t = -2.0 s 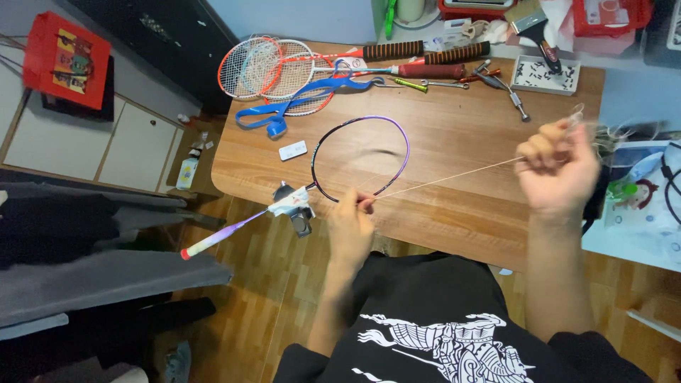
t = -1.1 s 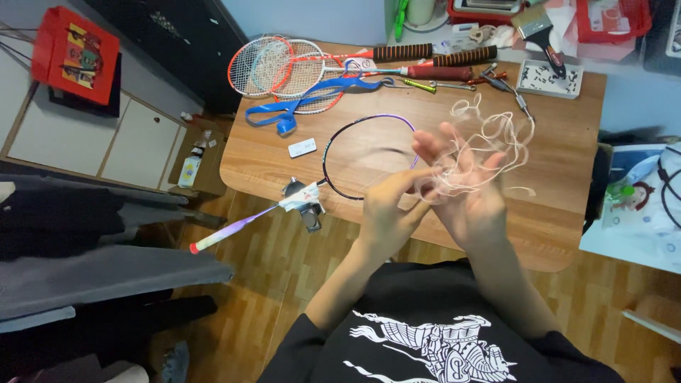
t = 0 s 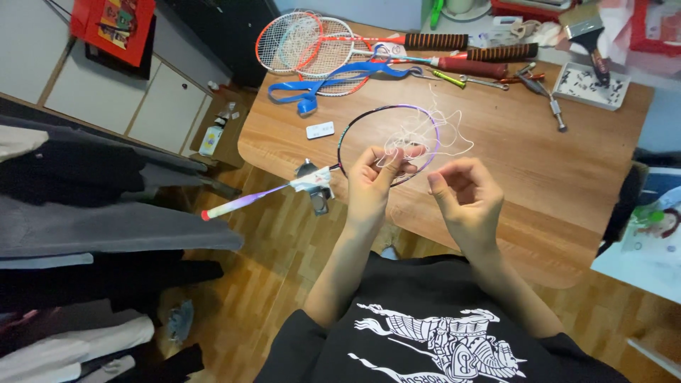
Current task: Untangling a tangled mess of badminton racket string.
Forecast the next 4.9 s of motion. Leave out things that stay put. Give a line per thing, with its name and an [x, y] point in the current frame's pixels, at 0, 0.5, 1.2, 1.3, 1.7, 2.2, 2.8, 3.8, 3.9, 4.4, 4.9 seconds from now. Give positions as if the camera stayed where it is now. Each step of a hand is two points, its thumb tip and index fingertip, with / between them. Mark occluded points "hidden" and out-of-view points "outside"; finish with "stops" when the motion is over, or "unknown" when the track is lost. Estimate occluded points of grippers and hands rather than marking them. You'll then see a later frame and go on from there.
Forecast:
tangled white racket string: [420, 140] [486, 129] [472, 162] [470, 161] [457, 163] [461, 167] [469, 173] [474, 181] [472, 182] [466, 187] [471, 191]
left hand: [396, 152]/[402, 157] [459, 158]/[460, 162] [455, 183]/[454, 181] [451, 184]/[451, 181] [443, 187]/[444, 189] [446, 188]/[450, 174] [463, 198]/[458, 185] [461, 209]/[441, 210] [466, 211]/[442, 209] [471, 219]/[442, 212] [480, 225]/[455, 220]
right hand: [431, 179]/[438, 168] [529, 150]/[518, 141] [491, 175]/[496, 161] [505, 161]/[500, 159] [495, 176]/[492, 171] [467, 197]/[471, 188] [470, 200]/[475, 196] [477, 203]/[487, 199] [477, 206]/[487, 202] [475, 215]/[483, 207] [485, 210]/[498, 202]

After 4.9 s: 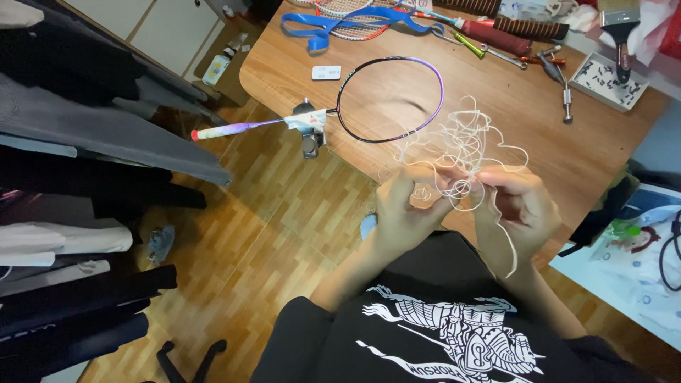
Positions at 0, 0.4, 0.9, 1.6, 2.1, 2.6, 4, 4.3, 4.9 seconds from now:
tangled white racket string: [464, 157] [458, 157] [469, 166] [465, 167] [470, 181] [468, 176] [471, 181] [460, 186] [447, 178]
left hand: [465, 192]/[440, 182] [459, 194]/[436, 180] [464, 199]/[443, 186] [462, 200]/[438, 188] [472, 214]/[452, 202] [469, 210]/[446, 197] [461, 207]/[444, 195] [446, 204]/[427, 188] [404, 185]/[402, 174]
right hand: [473, 181]/[488, 174] [471, 187]/[487, 180] [478, 190]/[489, 187] [482, 193]/[496, 190] [486, 193]/[501, 200] [485, 201]/[509, 203] [489, 201]/[500, 187] [527, 206]/[515, 212] [664, 218]/[656, 197]

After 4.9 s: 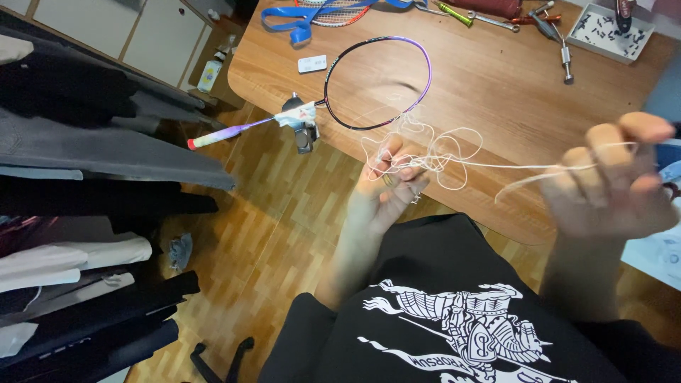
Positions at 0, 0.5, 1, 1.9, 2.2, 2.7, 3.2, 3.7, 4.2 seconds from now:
tangled white racket string: [426, 160] [445, 162] [451, 163] [458, 140] [463, 142] [459, 140] [451, 135] [440, 136] [421, 132]
left hand: [383, 172]/[382, 160] [445, 193]/[433, 179] [441, 183]/[444, 172] [453, 153]/[455, 140] [458, 152]/[460, 141] [454, 148]/[456, 137] [451, 144]/[452, 132] [432, 137]/[433, 125] [402, 127]/[404, 117]
right hand: [656, 176]/[645, 155] [633, 191]/[637, 187] outside/[615, 188] [485, 165]/[495, 157] [487, 158]/[498, 154] [486, 158]/[497, 152] [469, 169]/[471, 166] [512, 157]/[508, 161] [533, 161]/[528, 177]

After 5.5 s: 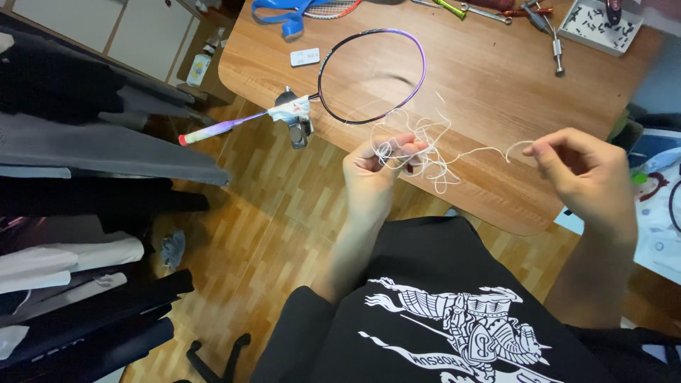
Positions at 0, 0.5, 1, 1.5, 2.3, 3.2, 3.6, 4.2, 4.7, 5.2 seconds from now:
tangled white racket string: [422, 154] [435, 156] [436, 160] [449, 160] [436, 160] [402, 138] [405, 136] [394, 136] [383, 130] [379, 132]
left hand: [410, 150]/[410, 138] [426, 155]/[426, 142] [432, 156]/[431, 144] [438, 156]/[439, 144] [442, 161]/[444, 141] [395, 135]/[392, 121] [399, 135]/[398, 122] [392, 130]/[393, 122] [382, 129]/[380, 117] [375, 132]/[374, 121]
right hand: [535, 149]/[531, 152] [513, 176]/[518, 168] [462, 177]/[466, 168] [482, 173]/[488, 164] [455, 184]/[461, 171] [585, 173]/[574, 175] [587, 179]/[565, 183] [653, 189]/[643, 206] outside/[652, 182] [631, 252]/[595, 258]

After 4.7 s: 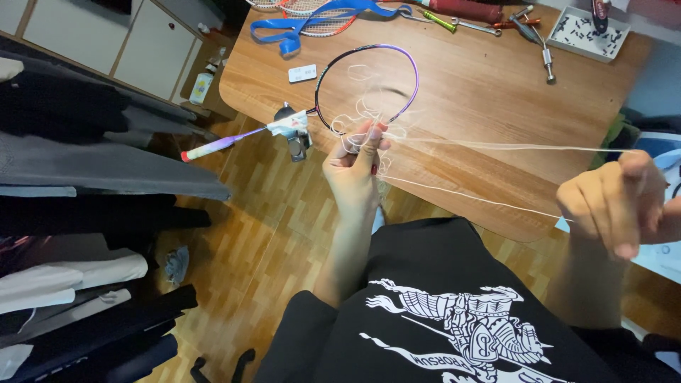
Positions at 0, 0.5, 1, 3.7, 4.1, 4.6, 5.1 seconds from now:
tangled white racket string: [375, 133] [370, 135] [397, 164] [388, 140] [453, 137] [477, 123] [584, 121]
left hand: [373, 133]/[371, 121] [367, 136]/[366, 125] [375, 152]/[380, 144] [382, 115]/[396, 118] [445, 118]/[458, 113] [393, 197]/[408, 194] [322, 183]/[301, 165]
right hand: [680, 200]/[635, 172] [619, 242]/[586, 250] [489, 133]/[483, 105] [617, 81]/[624, 86] [425, 158]/[413, 157] [490, 99]/[493, 96] [640, 46]/[631, 55]

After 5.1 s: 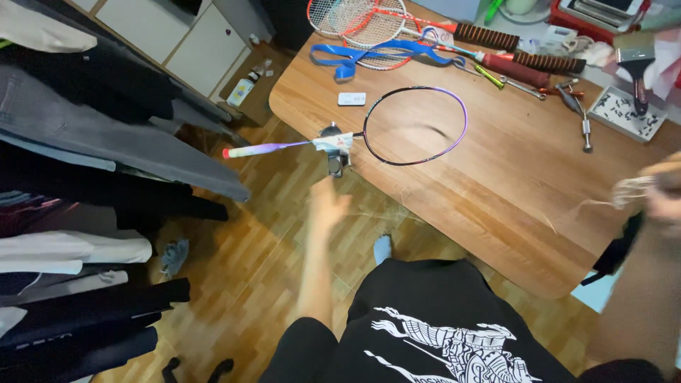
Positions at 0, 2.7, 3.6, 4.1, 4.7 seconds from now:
tangled white racket string: [623, 194] [409, 192] [486, 232] [485, 231] [480, 237]
left hand: [347, 197]/[331, 175] [422, 164]/[430, 172] [459, 216]/[478, 221] [470, 222]/[480, 213] [466, 230]/[475, 219]
right hand: outside/[678, 143] outside [502, 222]/[504, 214] [514, 225]/[520, 221] [538, 234]/[518, 214]

